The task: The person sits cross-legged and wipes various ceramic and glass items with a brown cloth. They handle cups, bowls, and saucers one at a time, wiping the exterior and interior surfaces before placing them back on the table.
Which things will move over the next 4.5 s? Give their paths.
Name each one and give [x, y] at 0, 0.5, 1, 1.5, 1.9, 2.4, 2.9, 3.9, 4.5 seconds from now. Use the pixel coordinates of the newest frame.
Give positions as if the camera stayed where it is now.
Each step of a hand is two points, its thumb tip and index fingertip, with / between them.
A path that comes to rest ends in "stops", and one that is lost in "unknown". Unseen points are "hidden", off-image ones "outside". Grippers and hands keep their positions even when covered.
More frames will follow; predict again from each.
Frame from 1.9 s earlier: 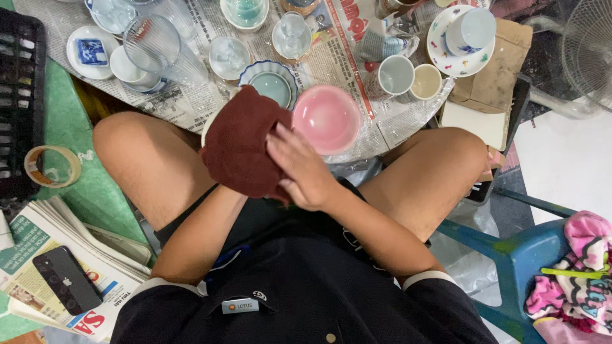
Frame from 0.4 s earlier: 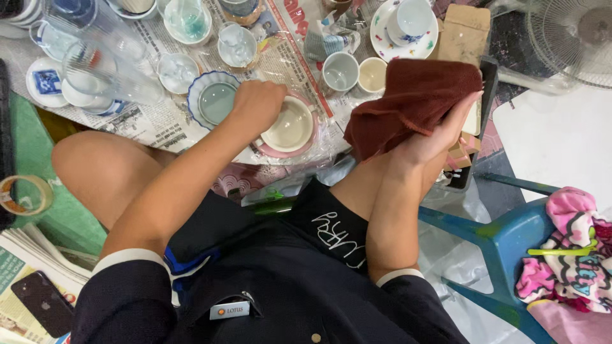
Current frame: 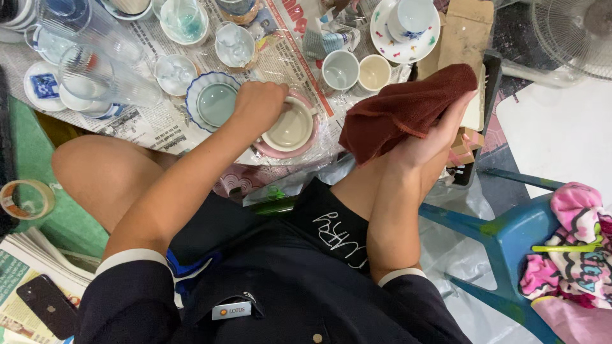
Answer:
brown cloth: [406, 110] [398, 103] [400, 104] [383, 106] [375, 107] [345, 114] [266, 126] [298, 157] [298, 140]
tall white cup with black writing: [339, 71] [339, 71] [343, 68] [325, 80] [284, 75] [200, 103] [201, 146] [202, 175] [228, 153]
left hand: [290, 109]/[279, 98] [312, 107]/[317, 57] [341, 91]/[334, 47] [335, 107]/[318, 56] [290, 85]/[272, 40] [204, 120]/[200, 77] [177, 123]/[212, 111] [219, 179]/[212, 144] [230, 138]/[236, 126]
right hand: [475, 98]/[453, 70] [468, 97]/[445, 69] [466, 96]/[442, 71] [451, 92]/[432, 67] [445, 97]/[420, 73] [400, 90]/[383, 72] [268, 167]/[248, 107] [278, 185]/[266, 153] [290, 178]/[271, 147]

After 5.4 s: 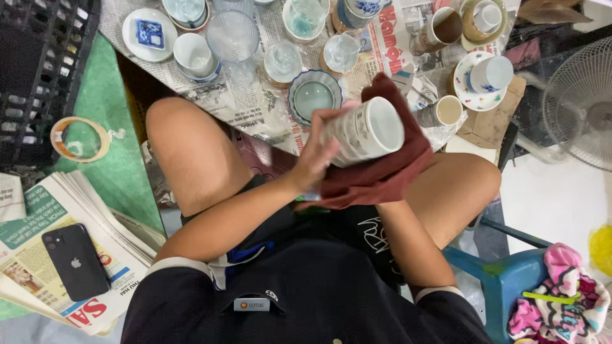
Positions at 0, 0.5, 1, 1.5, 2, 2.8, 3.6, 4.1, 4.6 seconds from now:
brown cloth: [392, 167] [411, 159] [365, 177] [368, 174] [360, 168] [367, 168] [352, 164] [339, 151] [359, 151]
tall white cup with black writing: [365, 132] [346, 175] [333, 147] [335, 165] [331, 152] [334, 156] [337, 149] [318, 160] [337, 158]
left hand: [335, 138]/[342, 111] [343, 183]/[353, 142] [341, 160]/[345, 129] [344, 196]/[339, 134] [342, 179]/[330, 119] [340, 164]/[331, 132] [327, 146]/[338, 135] [326, 158]/[324, 140] [361, 183]/[352, 130]
right hand: [376, 138]/[384, 81] [356, 203]/[380, 97] [372, 202]/[373, 160] [352, 221]/[355, 132] [357, 191]/[360, 131] [344, 181]/[363, 139] [345, 191]/[373, 155] [339, 166]/[361, 129] [369, 134]/[349, 126]

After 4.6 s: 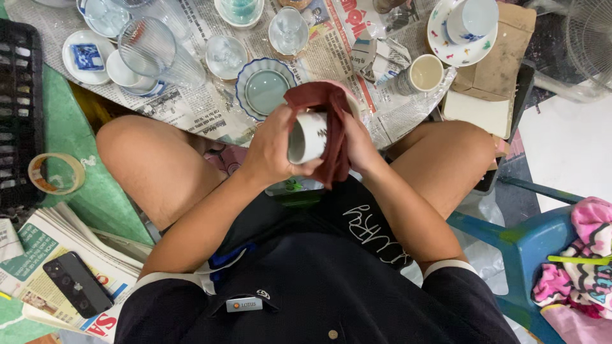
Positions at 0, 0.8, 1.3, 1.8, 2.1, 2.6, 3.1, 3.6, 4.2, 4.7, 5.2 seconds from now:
brown cloth: [331, 126] [329, 106] [435, 78] [467, 75] [494, 83] [499, 87] [486, 86] [388, 95] [393, 101] [381, 109] [430, 96]
tall white cup with black writing: [308, 138] [291, 101] [334, 106] [333, 112] [332, 118] [332, 118] [332, 118] hidden hidden hidden hidden
crumpled newspaper bundle: [380, 60] [380, 60] [380, 60] [380, 60] [380, 60] [379, 63] [375, 30] [331, 92] [330, 95] [326, 102] [342, 106]
left hand: [325, 164]/[302, 109] [316, 124]/[282, 72] [346, 129]/[343, 78] [345, 136]/[344, 88] [361, 95]/[350, 53] [369, 82]/[373, 40] [376, 31]/outside [334, 111]/[325, 53] [312, 88]/[299, 45] [298, 84]/[289, 56] [292, 88]/[295, 68]
right hand: [336, 105]/[318, 100] [343, 112]/[339, 104] [482, 89]/[466, 69] [512, 95]/[505, 67] [533, 106]/[524, 80] [537, 109]/[526, 84] [514, 88]/[528, 65] [358, 108]/[383, 88] [383, 118]/[385, 98] [370, 111]/[373, 99] [394, 100]/[410, 103]

